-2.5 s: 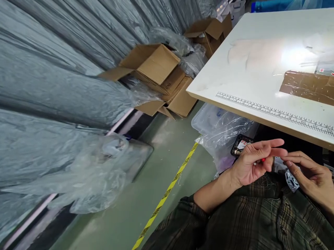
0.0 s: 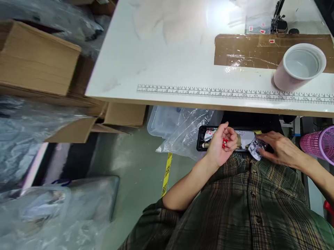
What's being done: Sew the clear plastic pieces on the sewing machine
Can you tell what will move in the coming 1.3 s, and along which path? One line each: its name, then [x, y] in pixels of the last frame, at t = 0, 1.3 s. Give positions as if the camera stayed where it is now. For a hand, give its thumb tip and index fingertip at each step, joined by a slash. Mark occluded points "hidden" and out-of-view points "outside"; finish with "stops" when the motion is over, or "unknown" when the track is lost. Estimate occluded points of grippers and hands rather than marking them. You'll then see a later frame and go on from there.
silver pill blister pack: [256, 148] [243, 128]
left hand: [226, 124]/[229, 134] [243, 144]/[244, 139]
right hand: [261, 150]/[254, 140] [240, 140]/[242, 142]

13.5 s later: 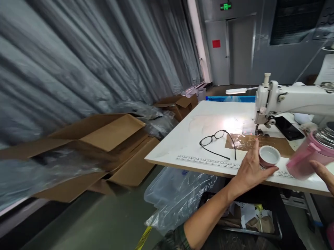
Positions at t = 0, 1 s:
pink thermos cup lid: [269, 158] [270, 171]
pink thermos bottle: [312, 153] [320, 150]
left hand: [278, 170]/[258, 139] [277, 185]/[253, 142]
right hand: [302, 167]/outside [271, 195]/[286, 159]

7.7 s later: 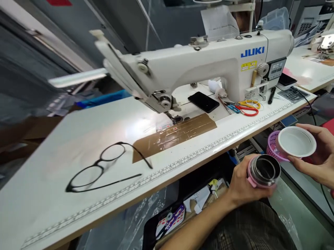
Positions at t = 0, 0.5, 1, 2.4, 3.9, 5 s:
pink thermos cup lid: [296, 144] [276, 152] [270, 154] [263, 173] [272, 184] [277, 195]
pink thermos bottle: [262, 173] [256, 164] [256, 163] [261, 174] [265, 183] [270, 187]
left hand: [275, 188]/[262, 157] [265, 174]/[255, 157] [264, 173]/[255, 156] [274, 188]/[265, 164] [280, 203]/[269, 174] [283, 208]/[276, 176]
right hand: [286, 153]/[295, 128] [275, 160]/[271, 140] [274, 156]/[260, 145] [271, 179]/[250, 168] [271, 184]/[269, 178] [275, 196]/[270, 194]

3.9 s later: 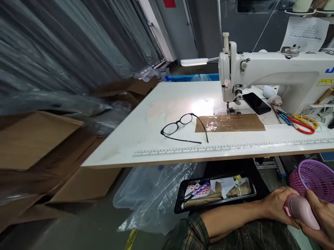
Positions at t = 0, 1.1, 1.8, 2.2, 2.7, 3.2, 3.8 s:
pink thermos cup lid: [304, 211] [312, 225] [303, 207] [302, 200] [301, 204] [304, 195] [310, 202]
pink thermos bottle: [290, 207] [297, 213] [295, 204] [290, 198] [289, 201] [294, 196] [299, 201]
left hand: [304, 237]/[298, 200] [309, 244]/[308, 206] [311, 235]/[303, 200] [307, 225]/[298, 194] [303, 225]/[297, 197] [312, 224]/[297, 196] [313, 230]/[294, 176]
right hand: [302, 211]/[302, 203] [311, 225]/[301, 219] [293, 200]/[303, 197] [295, 203]/[288, 167] [297, 213]/[296, 196] [294, 200]/[306, 183] [311, 211]/[309, 198]

